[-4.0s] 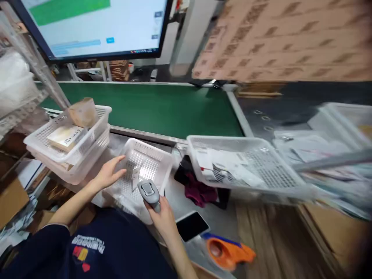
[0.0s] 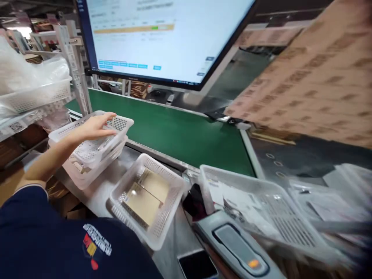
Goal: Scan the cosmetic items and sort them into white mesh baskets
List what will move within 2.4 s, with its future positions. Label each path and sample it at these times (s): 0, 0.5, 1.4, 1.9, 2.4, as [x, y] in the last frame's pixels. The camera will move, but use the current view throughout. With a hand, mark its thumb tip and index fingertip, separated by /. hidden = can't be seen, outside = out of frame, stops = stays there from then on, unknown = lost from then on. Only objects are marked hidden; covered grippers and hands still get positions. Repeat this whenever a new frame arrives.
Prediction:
grey handheld barcode scanner: [310, 243] [368, 245] [189, 211] [184, 208] [180, 206]
grey sachet in clear wrap: hidden [117, 153] [142, 179] [137, 189] [137, 189]
left hand: [115, 137]/[116, 123] [120, 150]/[125, 140] [136, 164]/[136, 155] unknown

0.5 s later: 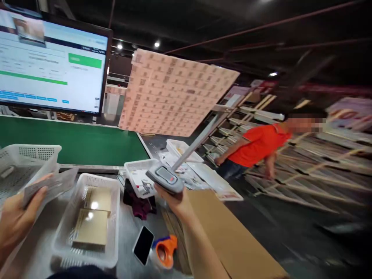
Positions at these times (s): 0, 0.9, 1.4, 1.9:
grey handheld barcode scanner: [166, 178] [120, 206] [117, 207] [113, 207]
grey sachet in clear wrap: [49, 187] [86, 200] [83, 215] [83, 215]
left hand: [46, 184]/[51, 170] [71, 190]/[71, 180] unknown
right hand: [154, 183]/[154, 175] [129, 214]/[118, 202] unknown

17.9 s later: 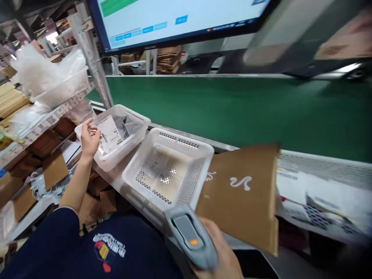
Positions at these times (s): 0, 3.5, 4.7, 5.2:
grey handheld barcode scanner: [191, 235] [225, 264] [179, 219] [177, 208]
left hand: [98, 129]/[92, 119] [141, 167]/[142, 168] [139, 172]/[142, 172] unknown
right hand: [185, 240]/[180, 220] outside/[230, 259] [169, 223]/[174, 213] unknown

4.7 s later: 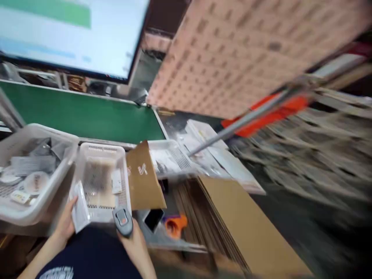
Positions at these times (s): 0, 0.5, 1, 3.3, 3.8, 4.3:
grey handheld barcode scanner: [123, 220] [119, 212] [116, 204] [109, 200] [115, 195] [106, 200]
flat grey printed sachet: [34, 164] [34, 164] [83, 205] hidden hidden hidden
grey pouch in clear wrap: hidden hidden [29, 166] [47, 155] [90, 186] [94, 177]

